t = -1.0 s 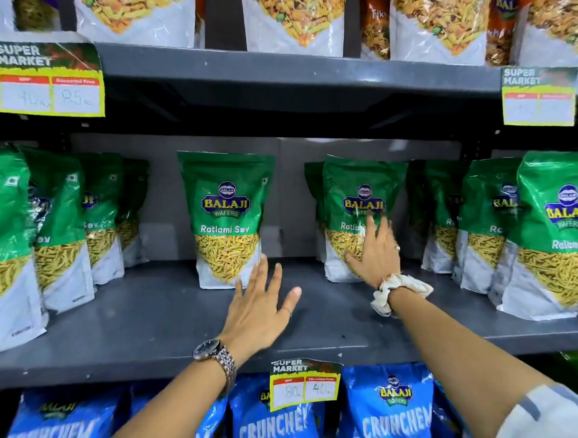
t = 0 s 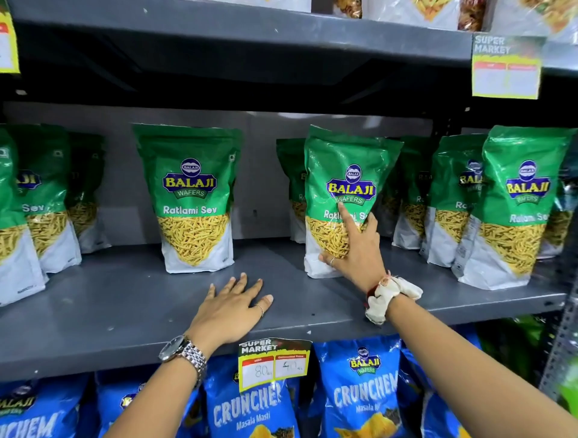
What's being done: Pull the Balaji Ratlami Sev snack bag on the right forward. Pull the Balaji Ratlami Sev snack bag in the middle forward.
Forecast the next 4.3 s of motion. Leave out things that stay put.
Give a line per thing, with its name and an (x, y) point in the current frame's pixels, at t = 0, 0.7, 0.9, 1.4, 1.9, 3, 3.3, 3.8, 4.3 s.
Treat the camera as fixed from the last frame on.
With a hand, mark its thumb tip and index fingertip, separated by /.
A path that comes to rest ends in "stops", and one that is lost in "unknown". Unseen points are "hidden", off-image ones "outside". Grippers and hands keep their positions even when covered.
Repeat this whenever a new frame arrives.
green Balaji Ratlami Sev bag: (347, 202) (373, 210) (376, 210) stops
green Balaji Ratlami Sev bag: (191, 199) (191, 199) (191, 199) (191, 199) (191, 199) (192, 198) (180, 202) (138, 221) (125, 228)
left hand: (270, 295)/(263, 276) (270, 296)/(262, 277) (269, 296)/(262, 276) (268, 296)/(259, 277) (162, 290)/(167, 275) (87, 308)/(101, 287) (91, 311)/(105, 288) stops
right hand: (321, 254)/(341, 201) (343, 274)/(367, 211) (345, 277)/(369, 212) (345, 278)/(371, 213) (258, 272)/(271, 229) (165, 252)/(202, 203) (152, 272)/(191, 211) (111, 316)/(151, 231) (78, 332)/(135, 263)

